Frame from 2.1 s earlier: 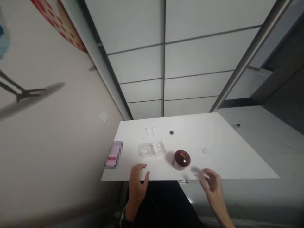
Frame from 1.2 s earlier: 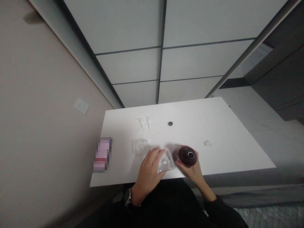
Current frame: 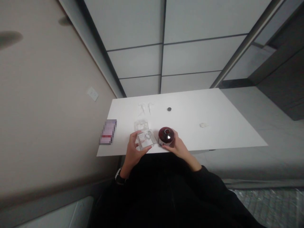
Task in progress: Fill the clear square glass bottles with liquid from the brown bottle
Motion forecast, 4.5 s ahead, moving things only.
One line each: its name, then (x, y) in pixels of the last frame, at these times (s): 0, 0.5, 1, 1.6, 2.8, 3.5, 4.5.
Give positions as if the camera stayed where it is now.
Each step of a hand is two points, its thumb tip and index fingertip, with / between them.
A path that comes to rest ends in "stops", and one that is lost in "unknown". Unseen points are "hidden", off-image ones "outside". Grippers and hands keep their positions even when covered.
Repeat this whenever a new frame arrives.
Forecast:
clear square glass bottle: (146, 140) (146, 136) (146, 134) stops
left hand: (150, 146)/(141, 133) (150, 144)/(145, 126) (150, 142)/(146, 122) (152, 142)/(147, 124) (153, 142)/(151, 122) stops

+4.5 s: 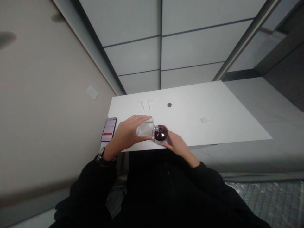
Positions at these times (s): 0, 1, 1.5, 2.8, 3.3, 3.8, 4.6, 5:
clear square glass bottle: (145, 129) (147, 129) (147, 128) (149, 127) (150, 127) (151, 127) (152, 127) (153, 127)
left hand: (153, 138)/(152, 119) (153, 137)/(152, 119) (153, 137)/(153, 118) (153, 135)/(155, 118) (153, 135)/(155, 118) (152, 134)/(156, 117) (151, 135)/(157, 117) (151, 134)/(158, 117)

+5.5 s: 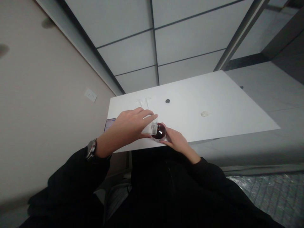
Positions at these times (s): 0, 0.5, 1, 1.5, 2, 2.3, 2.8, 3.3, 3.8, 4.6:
clear square glass bottle: (151, 127) (153, 128) (155, 128) (157, 128) (159, 128) (160, 128) (161, 128) (163, 128) (164, 129) (143, 135)
left hand: (147, 135)/(155, 117) (149, 135)/(157, 118) (152, 135)/(160, 122) (155, 135)/(161, 124) (158, 135)/(163, 124) (159, 135)/(162, 125) (159, 134)/(163, 125) (159, 133)/(162, 124) (160, 134)/(163, 125) (153, 141)/(144, 125)
right hand: (159, 142)/(161, 123) (159, 142)/(161, 122) (159, 142)/(160, 123) (158, 142)/(160, 123) (158, 142)/(159, 124) (159, 141)/(159, 124) (159, 141)/(159, 127) (160, 140)/(160, 127) (160, 140)/(160, 131) (161, 141)/(161, 127)

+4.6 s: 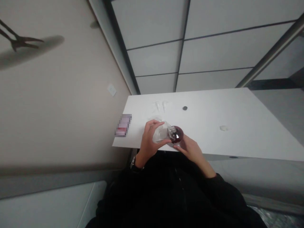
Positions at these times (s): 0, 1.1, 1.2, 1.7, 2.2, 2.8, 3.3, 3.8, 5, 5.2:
brown bottle: (176, 136) (179, 137) (178, 137) (177, 136) (180, 134) (185, 123) (183, 120) (183, 120) (192, 135) (191, 134)
clear square glass bottle: (162, 132) (166, 115) (167, 118) (166, 121) stops
clear square glass bottle: (156, 120) (156, 120) (156, 120) (156, 120) (156, 120) (154, 124) (155, 123) (156, 126) (172, 136) (172, 137)
left hand: (172, 141)/(164, 124) (166, 124)/(162, 109) (167, 124)/(165, 111) (165, 127)/(166, 111) (157, 128)/(144, 111) (155, 128)/(148, 115) (155, 128)/(150, 117) (156, 128)/(150, 116) (175, 146)/(167, 135) (175, 146)/(168, 134)
right hand: (173, 145)/(175, 130) (174, 144)/(178, 132) (174, 144)/(178, 131) (174, 143)/(176, 130) (176, 141)/(181, 128) (181, 131)/(186, 119) (180, 129)/(186, 118) (179, 128)/(186, 114) (192, 140)/(193, 126) (192, 138)/(192, 124)

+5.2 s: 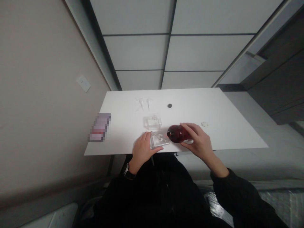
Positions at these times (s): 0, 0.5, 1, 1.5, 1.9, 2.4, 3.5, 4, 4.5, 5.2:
brown bottle: (178, 134) (179, 131) (178, 131) (179, 129) (180, 130) (181, 129) (183, 127) stops
right hand: (179, 137)/(179, 123) (180, 135)/(178, 121) (181, 134)/(178, 121) (183, 132)/(177, 120) (183, 132)/(176, 120) (183, 132)/(177, 119) (185, 130)/(179, 118) stops

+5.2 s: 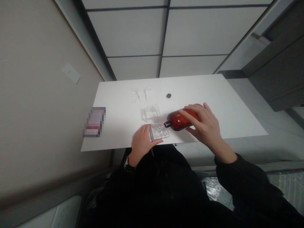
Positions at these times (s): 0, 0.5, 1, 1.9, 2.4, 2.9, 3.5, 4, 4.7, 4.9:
brown bottle: (184, 118) (184, 117) (185, 117) (186, 116) (186, 116) (187, 115) (188, 115) (184, 117) (191, 120) (192, 120)
clear square glass bottle: (160, 130) (159, 131) (159, 131) (159, 131) (159, 131) (159, 131) (159, 131) (159, 131) (138, 127) (135, 120)
left hand: (162, 140)/(152, 127) (161, 139)/(152, 127) (161, 139)/(152, 127) (161, 139)/(152, 127) (161, 139)/(152, 128) (161, 139)/(152, 127) (162, 139)/(153, 128) (162, 139)/(153, 128) (140, 133)/(132, 120) (138, 127)/(129, 113)
right hand: (186, 122)/(180, 109) (186, 121)/(179, 109) (186, 120)/(180, 108) (187, 118)/(180, 108) (187, 119)/(180, 108) (189, 118)/(180, 108) (189, 118)/(181, 107) (186, 120)/(180, 107) (184, 129)/(193, 110) (185, 129)/(195, 110)

